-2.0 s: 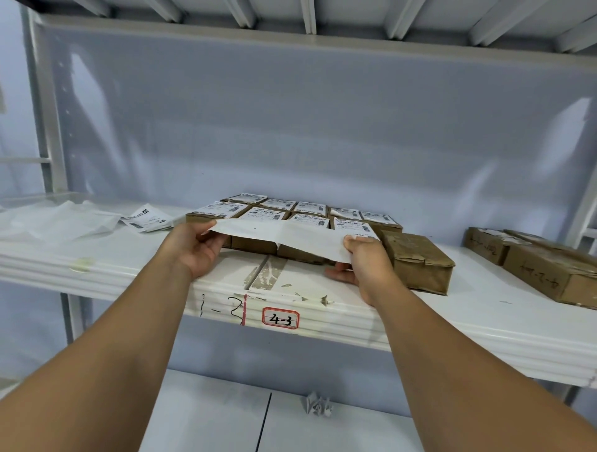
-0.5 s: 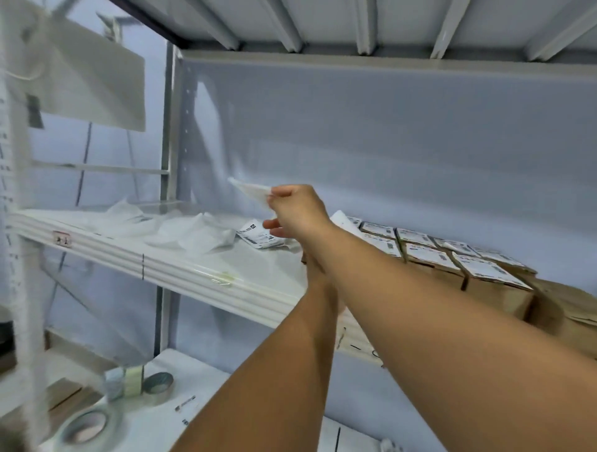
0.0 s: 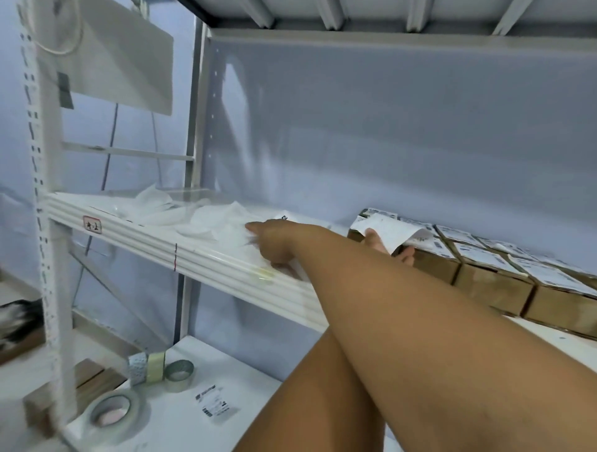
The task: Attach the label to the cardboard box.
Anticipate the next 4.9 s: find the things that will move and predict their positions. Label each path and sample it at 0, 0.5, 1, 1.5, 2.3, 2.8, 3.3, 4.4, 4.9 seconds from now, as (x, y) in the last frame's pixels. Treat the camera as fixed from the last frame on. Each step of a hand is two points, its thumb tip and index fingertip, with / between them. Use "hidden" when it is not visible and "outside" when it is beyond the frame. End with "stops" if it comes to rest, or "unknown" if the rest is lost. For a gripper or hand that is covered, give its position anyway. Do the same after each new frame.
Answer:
white shipping label: hidden (393, 226) (544, 249) outside outside outside outside outside outside
white label backing paper: (233, 237) (248, 228) (248, 228) (248, 228) hidden hidden hidden hidden hidden
right hand: (272, 247)/(251, 228) (423, 177)/(395, 169) (527, 272)/(540, 212) outside outside outside outside outside outside

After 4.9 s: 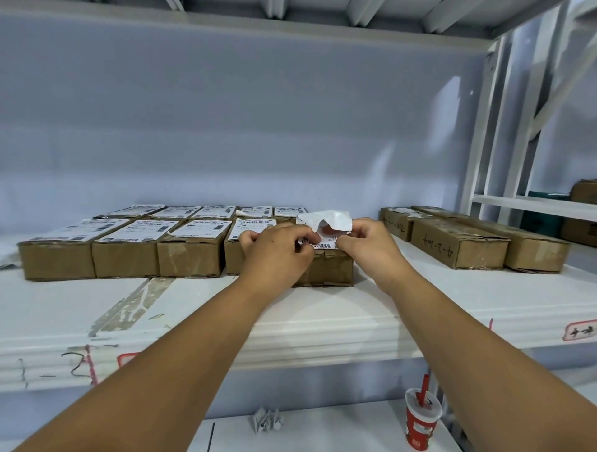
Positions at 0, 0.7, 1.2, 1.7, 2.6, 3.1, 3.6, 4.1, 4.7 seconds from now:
white shipping label: (325, 226) (323, 231) (330, 229) (335, 233) (335, 238) (340, 237) (337, 244) (333, 234) (317, 222)
small brown cardboard box: (327, 265) (327, 265) (327, 265) (338, 264) (341, 266) (342, 265) (343, 267) (340, 259) (331, 247)
left hand: (306, 235)/(321, 234) (317, 245)/(318, 246) (318, 259)/(323, 254) (311, 254)/(333, 241) (329, 256)/(353, 240) (337, 257)/(354, 241) (331, 253)/(353, 242) (302, 283)/(319, 267) (311, 243)/(312, 233)
right hand: (336, 240)/(319, 230) (332, 241)/(327, 253) (344, 245)/(345, 243) (344, 240)/(339, 237) (341, 237)/(323, 231) (344, 220)/(326, 225) (331, 237)/(305, 230) (347, 217)/(336, 216) (320, 232)/(312, 231)

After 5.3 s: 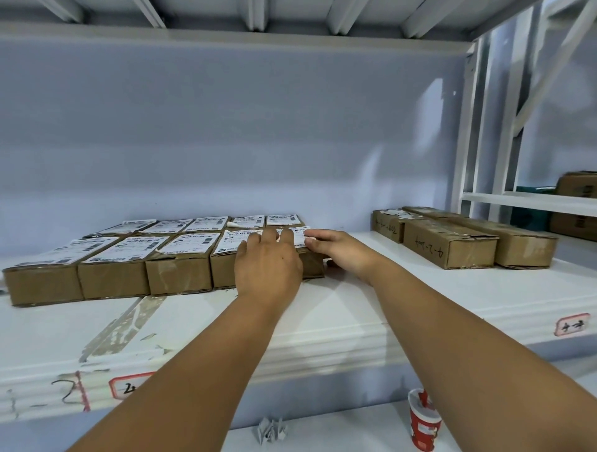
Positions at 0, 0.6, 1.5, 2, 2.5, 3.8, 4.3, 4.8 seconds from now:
small brown cardboard box: (310, 257) (306, 257) (299, 251) stops
brown cardboard box with red-edged sticker: (449, 243) (449, 243) (437, 238) (392, 249) (341, 254) (359, 253) stops
left hand: (290, 245)/(283, 231) (275, 253)/(282, 242) (307, 260)/(323, 248) (310, 262)/(321, 250) (327, 272)/(335, 236) outside outside outside
right hand: (305, 243)/(303, 234) (309, 241)/(300, 245) (438, 252)/(452, 222) (381, 253)/(393, 239) (330, 272)/(336, 239) outside outside outside

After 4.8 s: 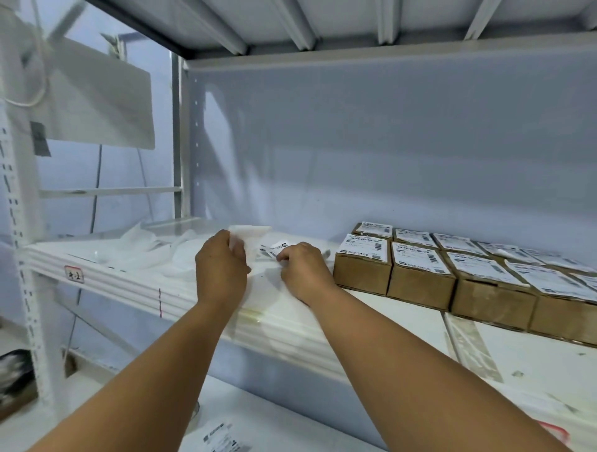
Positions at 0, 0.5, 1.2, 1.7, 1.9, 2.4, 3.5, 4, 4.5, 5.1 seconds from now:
white shipping label: (276, 251) (275, 240) (288, 204) (378, 213) (446, 202) outside outside (480, 264) (318, 220) (168, 240)
white label backing paper: hidden hidden hidden hidden hidden hidden (518, 299) (591, 287) (323, 216) (228, 217)
left hand: (230, 241)/(234, 250) (240, 254)/(227, 225) (250, 257)/(257, 237) (397, 246)/(405, 250) (456, 256)/(462, 234) (580, 277)/(573, 246) (580, 264)/outside (424, 233)/(432, 226) (282, 201)/(304, 233) (147, 232)/(172, 251)
right hand: (290, 267)/(276, 258) (293, 236)/(289, 240) (308, 228)/(311, 231) (425, 235)/(407, 224) (524, 229)/(515, 211) outside outside outside (388, 282)/(361, 267) (213, 270)/(212, 253)

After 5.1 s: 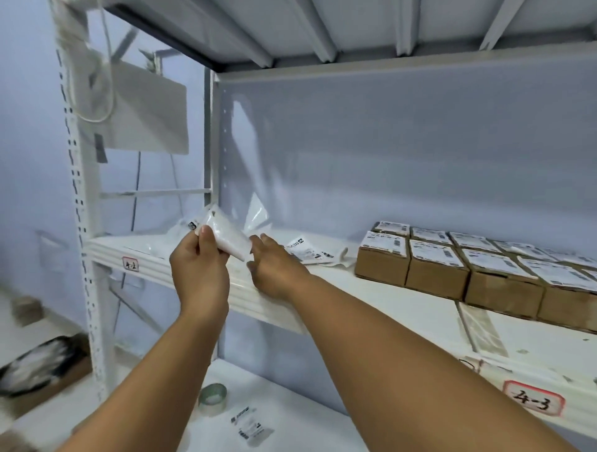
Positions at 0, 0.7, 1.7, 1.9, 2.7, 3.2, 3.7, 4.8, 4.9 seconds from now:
white shipping label: (222, 233) (299, 214) outside outside outside outside outside outside outside
white label backing paper: (256, 216) (233, 245) (233, 245) hidden hidden hidden hidden hidden hidden
left hand: (203, 227)/(224, 243) (320, 234)/(324, 221) outside outside outside outside outside outside outside
right hand: (250, 261)/(248, 247) (316, 199)/(312, 213) outside outside outside outside outside outside outside

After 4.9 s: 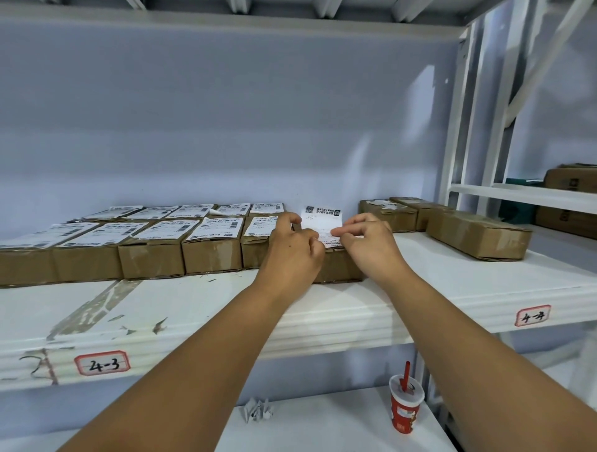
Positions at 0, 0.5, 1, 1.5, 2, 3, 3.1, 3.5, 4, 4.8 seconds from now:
brown cardboard box with red-edged sticker: (338, 263) (338, 260) (339, 259) (340, 258) (348, 262) (353, 265) (352, 260) (360, 253) (369, 247) (336, 233)
white shipping label: (322, 226) (327, 230) (330, 234) (326, 231) (345, 237) (355, 248) (356, 247) (345, 238) (361, 230) (334, 215)
left hand: (310, 233)/(316, 239) (312, 235)/(314, 239) (315, 233)/(317, 235) (311, 258)/(309, 273) (319, 236)/(333, 233) (352, 252)/(351, 247) (356, 263)/(358, 241) (353, 256)/(344, 246) (330, 249)/(338, 216) (320, 214)/(318, 210)
right hand: (342, 231)/(327, 232) (343, 236)/(325, 227) (335, 231)/(318, 225) (336, 239)/(333, 226) (342, 214)/(335, 219) (320, 228)/(315, 229) (328, 226)/(329, 234) (365, 225)/(366, 226) (386, 233)/(393, 242) (351, 229)/(340, 228)

